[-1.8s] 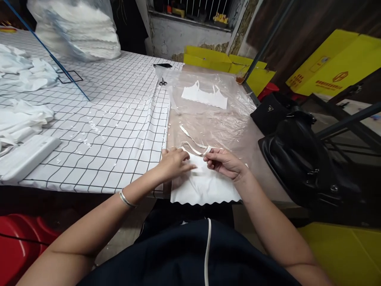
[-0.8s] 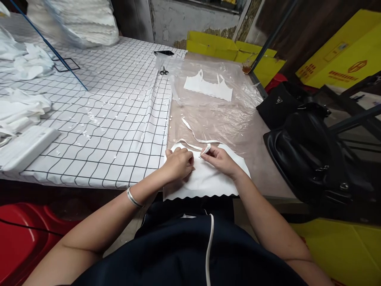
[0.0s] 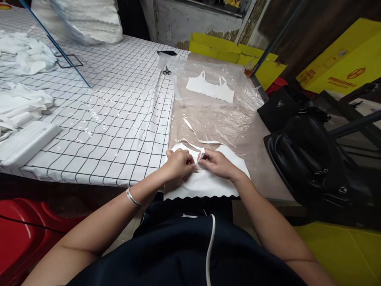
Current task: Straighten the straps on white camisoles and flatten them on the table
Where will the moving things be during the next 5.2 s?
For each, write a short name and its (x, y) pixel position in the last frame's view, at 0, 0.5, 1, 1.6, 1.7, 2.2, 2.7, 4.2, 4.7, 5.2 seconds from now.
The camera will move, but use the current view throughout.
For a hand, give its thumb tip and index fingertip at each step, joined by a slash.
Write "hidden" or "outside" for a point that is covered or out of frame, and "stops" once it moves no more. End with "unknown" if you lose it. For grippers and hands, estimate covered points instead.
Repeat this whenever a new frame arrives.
white scalloped camisole: (206, 179) (207, 179) (200, 177) (200, 171) (198, 171) (196, 172) (196, 173) (195, 175) stops
left hand: (196, 167)/(190, 169) (195, 167)/(189, 169) (191, 169)/(183, 169) (183, 148)/(184, 147) (193, 144)/(191, 143) (227, 125)/(230, 122) (232, 125)/(235, 120) (215, 163)/(211, 165) (216, 163)/(211, 165) (216, 166)/(211, 166)
right hand: (198, 162)/(199, 163) (196, 163)/(196, 163) (191, 132)/(191, 134) (209, 127)/(216, 135) (217, 141)/(220, 148) (237, 139)/(224, 139) (235, 154)/(229, 151) (221, 159)/(221, 161) (218, 160)/(220, 162) (214, 145)/(223, 141)

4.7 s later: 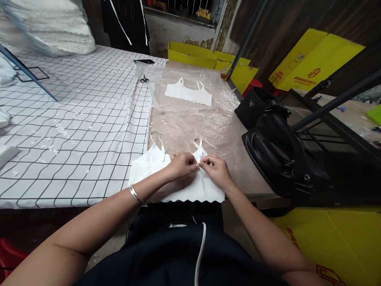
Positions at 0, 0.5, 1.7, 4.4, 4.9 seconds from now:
white scalloped camisole: (180, 183) (180, 183) (179, 185) (191, 93) (191, 93)
left hand: (197, 167)/(193, 169) (199, 169)/(193, 170) (195, 168)/(191, 169) (167, 81)/(167, 78) outside
right hand: (199, 163)/(200, 165) (194, 149)/(203, 144) (194, 165)/(203, 156) unknown

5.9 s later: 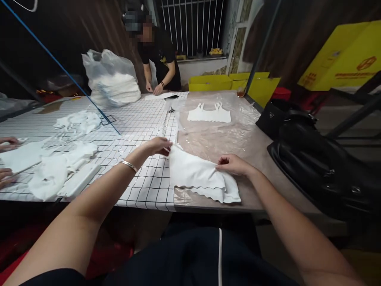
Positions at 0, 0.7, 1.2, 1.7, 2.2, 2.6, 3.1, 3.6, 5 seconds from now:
white scalloped camisole: (201, 176) (212, 185) (205, 172) (207, 178) (226, 91) (219, 179) (216, 186) stops
left hand: (174, 144)/(171, 145) (200, 169)/(200, 164) (182, 161)/(182, 153) (174, 173)/(171, 180) (182, 87)/(183, 84) (180, 191)/(184, 191) (191, 171)/(182, 170) (191, 175)/(185, 169) (198, 151)/(194, 153)
right hand: (214, 171)/(218, 168) (205, 170)/(209, 166) (231, 163)/(234, 159) (246, 183)/(242, 180) (285, 84)/(284, 87) (262, 190)/(255, 191) (210, 156)/(220, 161) (191, 160)/(200, 156) (206, 179)/(203, 177)

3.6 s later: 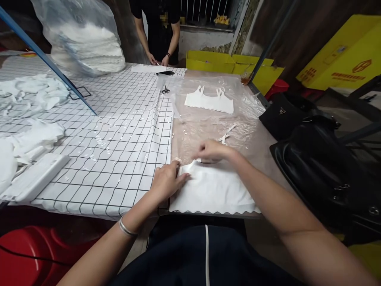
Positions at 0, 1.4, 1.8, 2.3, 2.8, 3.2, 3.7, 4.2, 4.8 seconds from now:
left hand: (188, 173)/(181, 165) (197, 144)/(193, 146) (185, 112)/(187, 110) (207, 128)/(223, 125) (210, 132)/(220, 129) (202, 186)/(199, 181) (201, 177)/(198, 174) (202, 176)/(197, 177) (201, 177)/(197, 179)
right hand: (189, 156)/(200, 152) (204, 178)/(201, 175) (204, 176)/(199, 174) (219, 131)/(203, 137) (206, 154)/(206, 156) (214, 146)/(217, 147) (207, 161)/(209, 161) (204, 173)/(206, 175) (201, 175)/(205, 177)

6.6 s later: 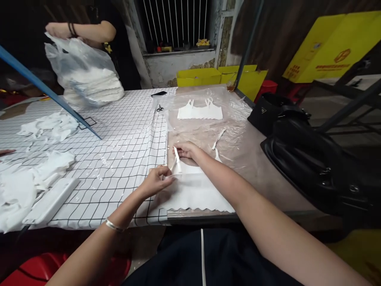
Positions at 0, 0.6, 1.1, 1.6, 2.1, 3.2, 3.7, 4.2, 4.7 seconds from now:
left hand: (176, 177)/(169, 181) (236, 217)/(236, 188) (218, 159)/(236, 170) (222, 153)/(227, 148) (212, 173)/(204, 172) (214, 177)/(213, 181) (214, 177)/(211, 183) (215, 176)/(209, 184) (176, 177)/(173, 170)
right hand: (172, 144)/(176, 144) (214, 127)/(214, 129) (234, 153)/(225, 149) (228, 191)/(222, 195) (236, 173)/(231, 172) (218, 174)/(219, 170) (217, 173)/(219, 172) (213, 175)/(217, 172) (220, 151)/(232, 154)

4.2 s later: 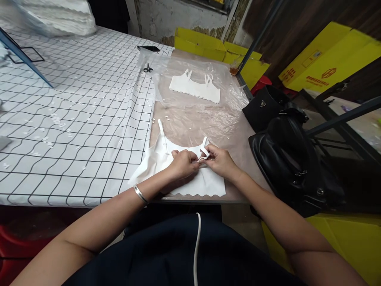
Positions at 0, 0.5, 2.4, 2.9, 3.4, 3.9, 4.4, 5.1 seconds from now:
white scalloped camisole: (182, 175) (187, 168) (199, 84) (197, 88) stops
white scalloped camisole: hidden hidden hidden outside outside (122, 115) (100, 164) (141, 160)
crumpled white camisole: hidden hidden hidden hidden outside (120, 145) stops
left hand: (201, 162)/(193, 169) (158, 158)/(156, 149) (177, 74)/(174, 72) outside unknown
right hand: (200, 161)/(204, 158) (212, 137)/(223, 143) unknown

